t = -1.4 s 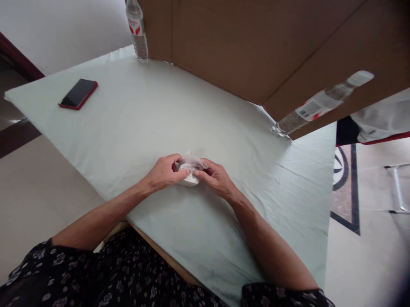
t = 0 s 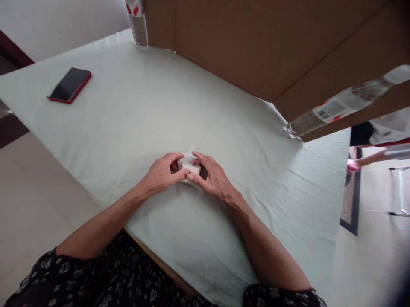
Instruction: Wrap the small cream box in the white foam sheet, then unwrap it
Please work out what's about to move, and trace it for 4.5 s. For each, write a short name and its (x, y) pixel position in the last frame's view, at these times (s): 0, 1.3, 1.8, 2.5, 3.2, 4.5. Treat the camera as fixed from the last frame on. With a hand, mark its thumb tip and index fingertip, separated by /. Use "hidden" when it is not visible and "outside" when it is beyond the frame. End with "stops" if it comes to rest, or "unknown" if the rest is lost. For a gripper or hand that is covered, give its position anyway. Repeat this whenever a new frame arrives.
left hand: (187, 171)/(185, 157) (190, 169)/(186, 153) (189, 169)/(184, 148) (185, 166)/(187, 161) (185, 167)/(186, 157) (172, 160)/(178, 145)
right hand: (187, 175)/(189, 153) (193, 149)/(189, 145) (195, 152)/(193, 154) (191, 165)/(187, 168) (185, 185)/(192, 149) (186, 185)/(196, 152)

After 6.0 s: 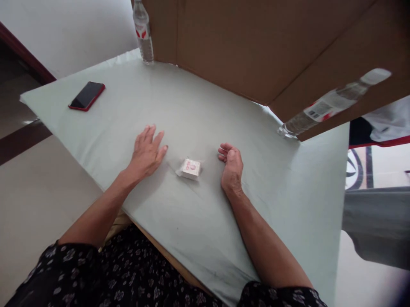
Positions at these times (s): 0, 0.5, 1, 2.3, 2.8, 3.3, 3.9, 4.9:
white foam sheet: (190, 169) (190, 169) (186, 168) (195, 162) (188, 162) (195, 155) (194, 155) (185, 154)
left hand: (164, 147)/(164, 134) (182, 178)/(195, 150) (183, 175)/(194, 149) (187, 165)/(190, 145) (180, 155)/(187, 149) (177, 149)/(181, 144) (181, 157)/(179, 156) (167, 148)/(174, 144)
right hand: (231, 150)/(223, 146) (195, 174)/(195, 167) (192, 166)/(189, 167) (208, 126)/(207, 135) (200, 134)/(205, 143) (214, 151)/(214, 157) (201, 153)/(198, 161) (196, 178)/(190, 180)

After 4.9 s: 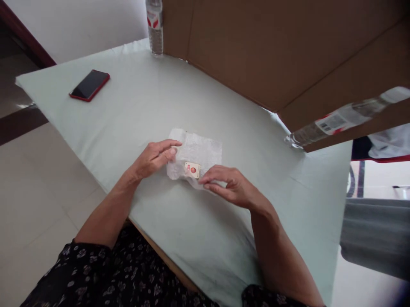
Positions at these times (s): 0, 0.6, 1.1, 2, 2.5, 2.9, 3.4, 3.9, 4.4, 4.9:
small cream box: (192, 171) (192, 171) (237, 161) stops
white foam sheet: (194, 159) (189, 168) stops
left hand: (176, 150)/(182, 146) (181, 180)/(189, 149) (186, 182)/(187, 149) (185, 185)/(188, 150) (188, 183)/(189, 157) (187, 184)/(190, 156) (185, 184)/(188, 158) (179, 185)/(183, 174) (177, 188)/(181, 176) (178, 186)/(182, 177)
right hand: (204, 185)/(198, 186) (193, 180)/(194, 159) (236, 165)/(237, 154) (192, 201)/(189, 168) (192, 201)/(189, 168) (195, 166)/(190, 151) (192, 162)/(192, 149) (192, 161)/(192, 148) (192, 161)/(192, 149) (201, 159)/(193, 149)

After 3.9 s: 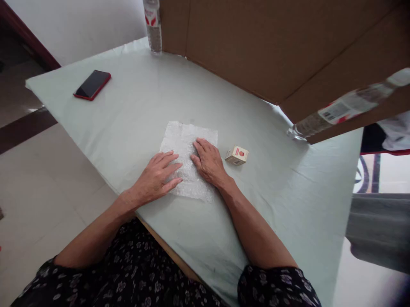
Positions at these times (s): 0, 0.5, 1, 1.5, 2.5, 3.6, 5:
small cream box: (237, 156) (237, 156) (237, 156) (236, 156) (187, 164) stops
white foam sheet: (187, 160) (187, 160) (187, 160) (187, 160) (187, 160) (187, 160) (190, 147)
left hand: (179, 177)/(182, 167) (177, 181)/(181, 170) (178, 179)/(181, 170) (179, 181)/(183, 169) (177, 178)/(178, 154) (172, 180)/(176, 158) (181, 167)/(180, 163)
right hand: (191, 155)/(192, 143) (192, 155)/(192, 144) (200, 153)/(193, 143) (236, 161)/(242, 146) (190, 172)/(189, 155) (190, 171)/(188, 155) (196, 166)/(196, 168)

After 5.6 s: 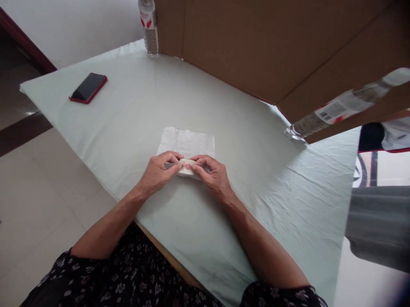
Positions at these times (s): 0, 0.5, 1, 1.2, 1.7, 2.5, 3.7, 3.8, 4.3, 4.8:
white foam sheet: (186, 152) (186, 154) (186, 154) (186, 154) (186, 153) (184, 153) (187, 152) (188, 152) (195, 154) (196, 158)
left hand: (183, 165)/(179, 169) (180, 165)/(180, 166) (181, 165)/(181, 166) (181, 165)/(181, 166) (174, 165)/(172, 157) (163, 168)/(157, 161) (174, 164)/(170, 163) (175, 163)/(171, 164) (180, 169)/(186, 168) (184, 171)/(189, 170)
right hand: (192, 165)/(194, 170) (192, 165)/(195, 167) (200, 161)/(198, 162) (197, 168)/(192, 169) (183, 177)/(178, 170) (184, 170)/(180, 169) (180, 178)/(181, 171) (181, 179)/(182, 173) (190, 180)/(182, 175) (216, 171)/(212, 169)

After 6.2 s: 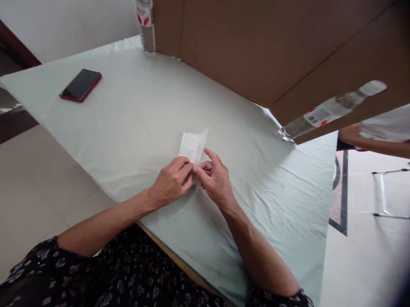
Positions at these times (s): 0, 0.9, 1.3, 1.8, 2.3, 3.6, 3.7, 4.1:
white foam sheet: (193, 154) (190, 157) (191, 157) (191, 157) (192, 157) (194, 157) (194, 157) (193, 163)
left hand: (190, 172)/(195, 170) (188, 172)/(190, 168) (190, 170)/(196, 167) (190, 170)/(198, 167) (190, 170)/(197, 165) (190, 170)/(195, 165) (189, 170)/(192, 166) (188, 169)/(180, 158)
right hand: (193, 166)/(202, 148) (206, 162)/(203, 148) (203, 160)/(199, 149) (189, 147)/(197, 150) (191, 146)/(196, 150) (190, 145)/(188, 147) (190, 146)/(187, 148) (191, 158)/(185, 158)

